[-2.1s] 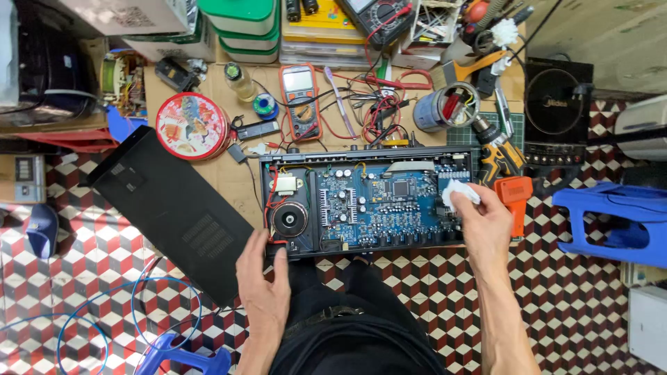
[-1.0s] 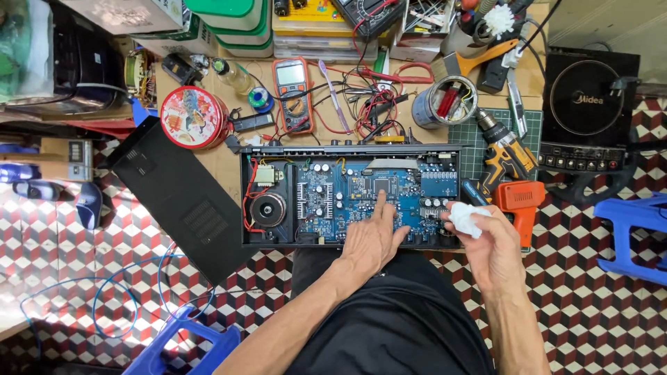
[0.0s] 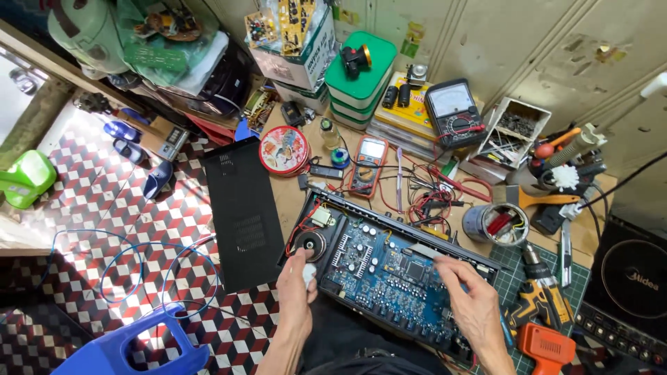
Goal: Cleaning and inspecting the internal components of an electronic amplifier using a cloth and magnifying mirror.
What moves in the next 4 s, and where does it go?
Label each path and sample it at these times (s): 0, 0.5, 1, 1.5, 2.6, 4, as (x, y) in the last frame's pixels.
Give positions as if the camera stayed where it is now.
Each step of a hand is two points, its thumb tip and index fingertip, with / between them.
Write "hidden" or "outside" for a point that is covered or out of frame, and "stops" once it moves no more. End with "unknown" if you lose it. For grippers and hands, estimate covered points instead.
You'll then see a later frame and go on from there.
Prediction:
crumpled white cloth: (308, 274) (306, 244) (326, 221) (298, 230) (340, 223) (430, 242)
black headlamp with orange rim: (355, 59) (355, 59) (355, 59) (355, 59) (493, 185) (485, 229)
left hand: (301, 253)/(314, 257) (291, 219)/(306, 227) (313, 197)/(333, 205) (285, 210)/(297, 209) (338, 197)/(347, 199) (432, 243)/(429, 234)
right hand: (439, 273)/(439, 259) (443, 266)/(445, 240) (554, 289)/(532, 281) (494, 231)/(498, 219) (516, 201)/(506, 182) (477, 248)/(498, 217)

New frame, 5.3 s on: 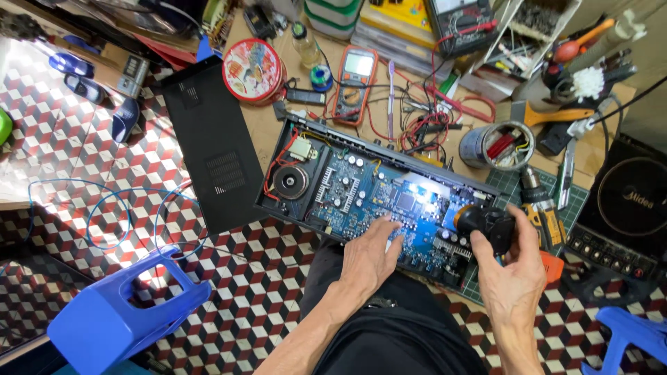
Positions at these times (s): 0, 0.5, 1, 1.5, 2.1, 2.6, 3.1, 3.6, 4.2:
crumpled white cloth: hidden (337, 272) (330, 293) (320, 359) outside outside outside hidden hidden
black headlamp with orange rim: (485, 225) (475, 251) (485, 246) (391, 296) outside outside outside outside outside
left hand: (400, 240)/(395, 224) (348, 262)/(347, 253) (346, 285)/(343, 278) (329, 350)/(329, 336) outside outside outside unknown
right hand: (475, 235)/(509, 207) (462, 261)/(498, 231) (471, 258)/(514, 227) (383, 318)/(404, 274) outside outside outside outside outside

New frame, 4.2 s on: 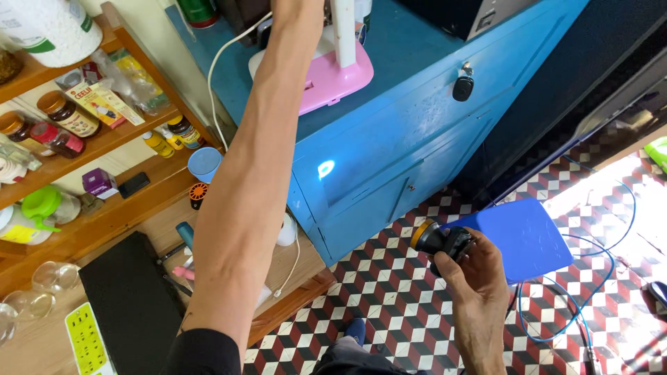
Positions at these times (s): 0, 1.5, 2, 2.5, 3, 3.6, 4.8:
black headlamp with orange rim: (441, 242) outside outside outside outside hidden outside
magnifying glass on pink and white stand: (343, 44) outside outside outside outside outside outside
right hand: (443, 258)/(461, 235) outside outside outside outside outside outside

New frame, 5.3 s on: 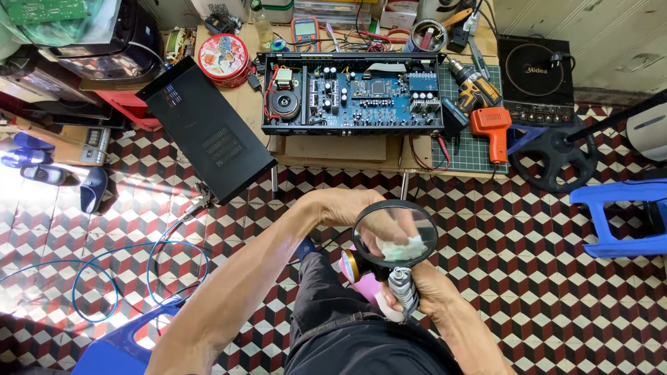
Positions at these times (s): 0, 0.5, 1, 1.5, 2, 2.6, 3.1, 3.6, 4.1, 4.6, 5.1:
crumpled white cloth: (401, 248) (360, 213) (422, 249) (421, 236) (335, 264) hidden hidden hidden hidden hidden hidden
black headlamp with orange rim: (361, 266) (366, 269) (366, 266) (359, 268) (381, 214) (368, 142) (472, 75) (456, 5) outside stops
magnifying glass on pink and white stand: (403, 289) (406, 289) (408, 288) (403, 289) (411, 240) (376, 159) (384, 83) (389, 63) (388, 60) (389, 67) (389, 69)
left hand: (402, 239)/(410, 242) (372, 207)/(385, 210) (424, 238)/(432, 242) (415, 222)/(430, 215) (343, 234)/(347, 248) (386, 188)/(376, 187) (390, 107)/(378, 106) (394, 82)/(381, 87) (395, 78)/(385, 78) (396, 84)/(385, 87) (394, 85)/(383, 88)
right hand: (390, 255)/(381, 258) (392, 256)/(384, 267) (397, 257)/(389, 264) (389, 261)/(385, 267) (401, 209)/(397, 213) (391, 141)/(380, 147) (476, 72)/(488, 72) (455, 10)/outside outside stops

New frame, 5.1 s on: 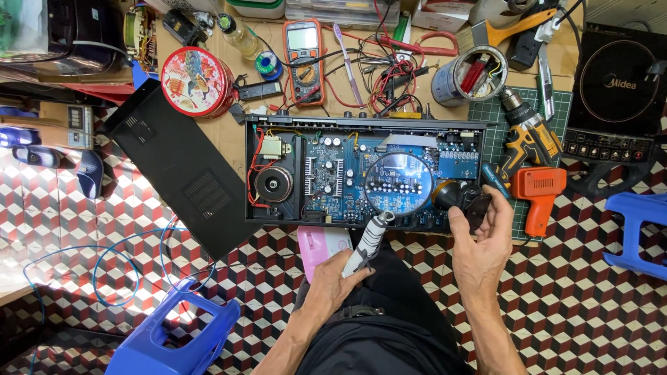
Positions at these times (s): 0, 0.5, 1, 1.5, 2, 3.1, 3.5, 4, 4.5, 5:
black headlamp with orange rim: (460, 199) (463, 203) (474, 209) (462, 216) (458, 220) (457, 224) (458, 225) stops
left hand: (369, 272)/(358, 263) (372, 271)/(356, 263) (375, 272)/(357, 260) (371, 277)/(358, 252) (371, 273)/(357, 245) (370, 271)/(355, 256) stops
right hand: (455, 212)/(484, 187) (460, 214)/(488, 191) (472, 216)/(492, 202) (457, 226)/(479, 213) (447, 231)/(476, 219) (445, 235)/(474, 225) stops

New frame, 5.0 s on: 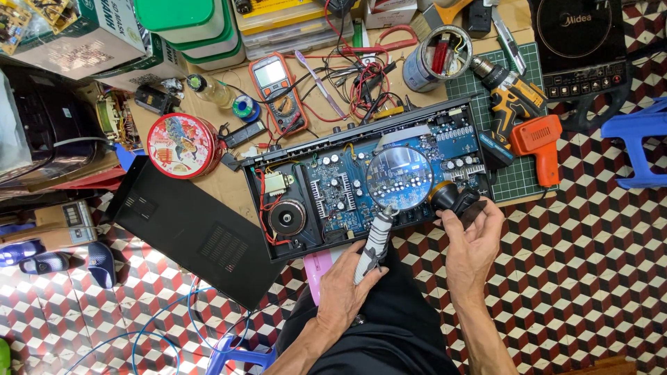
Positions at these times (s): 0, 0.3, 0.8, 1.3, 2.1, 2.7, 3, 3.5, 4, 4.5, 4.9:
black headlamp with orange rim: (456, 201) (456, 200) (456, 200) (456, 198) (456, 196) (452, 193) (450, 191) (451, 191) (454, 190) (453, 188) (449, 188)
left hand: (385, 271)/(367, 260) (386, 272)/(367, 259) (386, 272)/(366, 259) (385, 272)/(367, 260) (388, 271)/(368, 251) (386, 268)/(367, 256) (385, 268)/(366, 256) (386, 268)/(366, 246) (387, 267)/(367, 246) (387, 267)/(368, 250) (386, 265)/(367, 251)
right hand: (447, 214)/(471, 197) (448, 213)/(470, 196) (448, 213)/(471, 197) (445, 211)/(468, 193) (446, 209)/(469, 191) (444, 207)/(466, 188) (441, 205)/(463, 186) (444, 204)/(464, 185) (445, 203)/(464, 185) (446, 201)/(465, 183) (442, 201)/(457, 182)

